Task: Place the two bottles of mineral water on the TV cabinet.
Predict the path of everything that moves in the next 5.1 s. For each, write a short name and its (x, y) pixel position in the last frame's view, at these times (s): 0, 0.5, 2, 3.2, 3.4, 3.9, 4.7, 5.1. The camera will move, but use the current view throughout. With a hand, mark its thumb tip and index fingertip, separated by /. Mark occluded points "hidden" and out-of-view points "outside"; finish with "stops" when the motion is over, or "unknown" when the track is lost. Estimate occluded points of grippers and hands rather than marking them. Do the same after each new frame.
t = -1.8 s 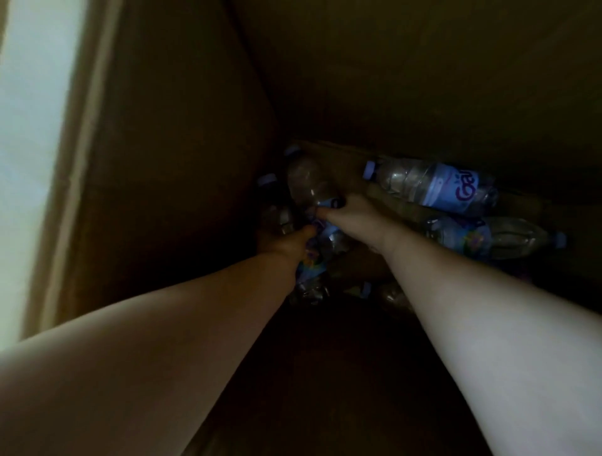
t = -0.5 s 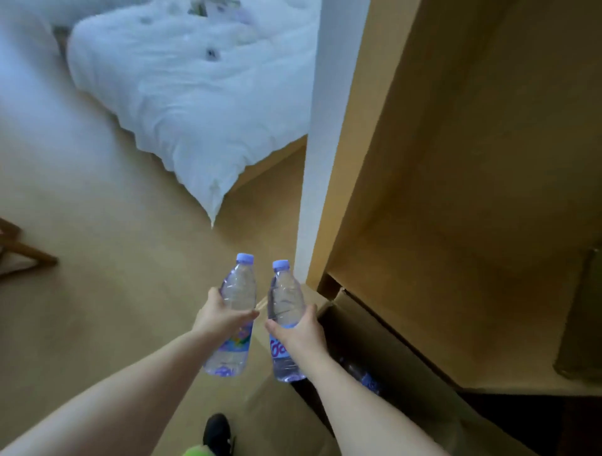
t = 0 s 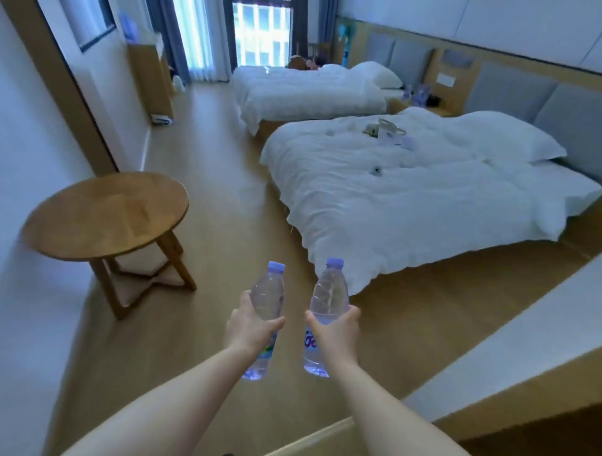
water bottle with colorful picture label: (263, 322) (184, 219) (209, 97) (192, 65) (192, 63) (190, 47) (190, 41) (187, 36)
water bottle with blue label: (326, 318) (241, 211) (235, 94) (206, 58) (205, 58) (204, 46) (201, 40) (196, 33)
left hand: (285, 316)/(257, 294) (202, 211)/(176, 203) (215, 94)/(204, 92) (198, 61)/(187, 64) (197, 58)/(187, 62) (194, 42)/(187, 47) (193, 37)/(186, 40) (190, 33)/(183, 35)
right hand: (305, 309)/(336, 308) (226, 208)/(251, 206) (229, 94)/(239, 92) (200, 55)/(208, 58) (200, 56)/(206, 58) (200, 45)/(205, 47) (197, 38)/(202, 40) (193, 32)/(197, 32)

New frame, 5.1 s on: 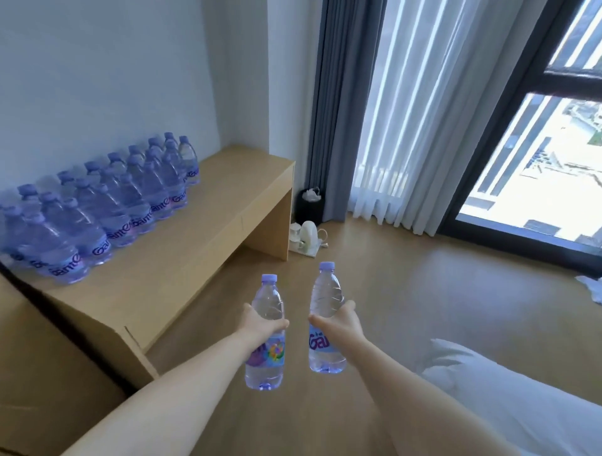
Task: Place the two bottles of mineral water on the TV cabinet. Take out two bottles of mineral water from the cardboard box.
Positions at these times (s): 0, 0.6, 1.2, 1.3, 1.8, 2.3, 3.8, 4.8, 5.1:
water bottle with colorful picture label: (266, 333) (249, 237) (216, 212) (212, 210) (186, 206) (182, 204) (175, 203) (172, 197) (172, 197)
water bottle with blue label: (326, 319) (290, 214) (249, 175) (243, 171) (214, 165) (206, 167) stops
left hand: (288, 321)/(257, 310) (264, 200)/(240, 207) (236, 172)/(218, 180) (233, 167)/(215, 177) (205, 165)/(181, 173) (198, 163)/(179, 168) (194, 165)/(178, 168) (205, 211)/(194, 217) (204, 256)/(199, 266)
right hand: (310, 314)/(334, 310) (278, 208)/(295, 204) (245, 174)/(247, 168) (239, 169)/(240, 165) (214, 165)/(210, 160) (208, 165)/(201, 161) (202, 162)/(199, 158) (213, 196)/(216, 200) (202, 233)/(207, 237)

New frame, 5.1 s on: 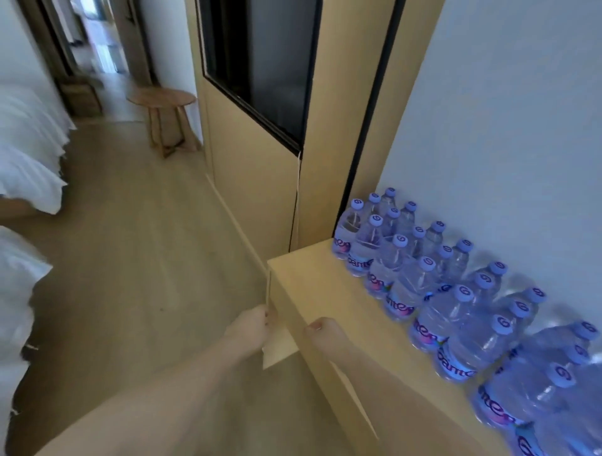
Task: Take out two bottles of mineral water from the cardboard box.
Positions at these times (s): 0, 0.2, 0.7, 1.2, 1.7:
left hand: (268, 320)/(268, 318) (196, 291)/(195, 292) (89, 253)/(99, 254) (104, 180)/(106, 186) (86, 130)/(88, 135)
right hand: (304, 329)/(307, 343) (234, 288)/(240, 304) (148, 235)/(152, 232) (138, 160)/(143, 164) (119, 120)/(124, 125)

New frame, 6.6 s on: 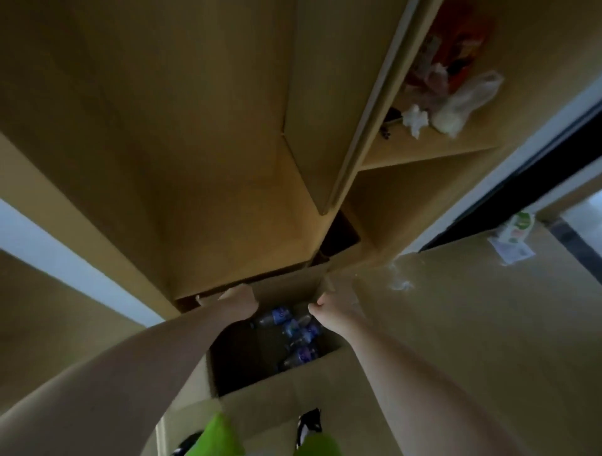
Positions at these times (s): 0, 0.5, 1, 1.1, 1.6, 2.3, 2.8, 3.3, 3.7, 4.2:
water bottle with blue and pink label: (306, 337) (306, 337) (306, 337) (306, 337) (306, 337) (290, 331) (271, 336) (253, 346) (239, 350) (248, 351)
left hand: (250, 299)/(248, 309) (274, 322)/(272, 327) (275, 350)/(277, 351) (277, 351)/(279, 352) (278, 355)/(281, 358) (278, 351)/(282, 355) (278, 331)/(264, 330) (259, 334)/(253, 341) (247, 341)/(234, 346) (256, 342)/(245, 346)
right hand: (308, 302)/(318, 315) (323, 314)/(331, 310) (308, 335)/(312, 329) (302, 335)/(307, 330) (295, 345)/(287, 336) (285, 337)/(278, 331) (256, 315)/(255, 314) (259, 339)/(255, 343) (290, 361)/(288, 351) (292, 361)/(288, 346)

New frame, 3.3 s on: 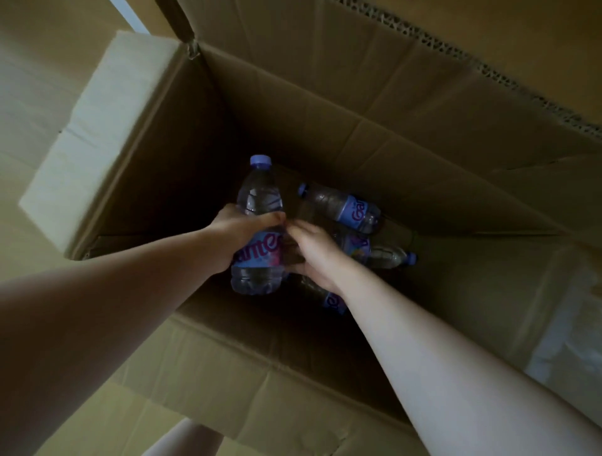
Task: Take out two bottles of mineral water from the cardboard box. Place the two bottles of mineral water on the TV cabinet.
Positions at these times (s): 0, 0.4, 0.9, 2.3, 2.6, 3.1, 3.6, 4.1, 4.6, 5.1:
water bottle with blue and pink label: (259, 228) (240, 208) (251, 223) hidden hidden hidden hidden hidden hidden hidden
left hand: (286, 218)/(271, 216) (265, 205)/(246, 193) (277, 222)/(260, 210) unknown
right hand: (282, 225)/(272, 223) (309, 290)/(321, 271) (311, 296)/(327, 267) unknown

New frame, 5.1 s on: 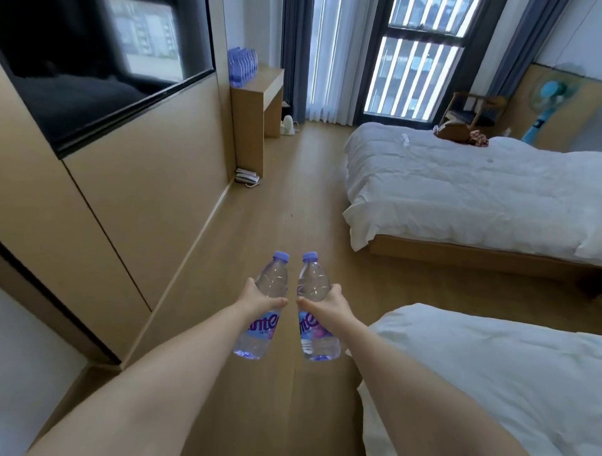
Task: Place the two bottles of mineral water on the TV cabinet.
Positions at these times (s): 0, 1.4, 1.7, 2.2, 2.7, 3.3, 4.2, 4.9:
water bottle with blue and pink label: (264, 307) (287, 129) (286, 121) (297, 94) (301, 85) (282, 71) (268, 64) (254, 59)
water bottle with blue and pink label: (316, 307) (309, 128) (311, 119) (314, 94) (316, 84) (294, 71) (271, 61) (258, 59)
left hand: (290, 299)/(263, 286) (296, 126)/(284, 124) (294, 118)/(283, 118) (303, 91)/(294, 91) (305, 82)/(298, 83) (285, 65)/(277, 71) (271, 62)/(266, 65) (254, 59)/(254, 58)
right hand: (296, 299)/(322, 291) (302, 124)/(312, 126) (305, 116)/(314, 118) (309, 90)/(317, 93) (312, 81)/(317, 82) (290, 67)/(293, 70) (271, 60)/(269, 60) (258, 58)/(255, 58)

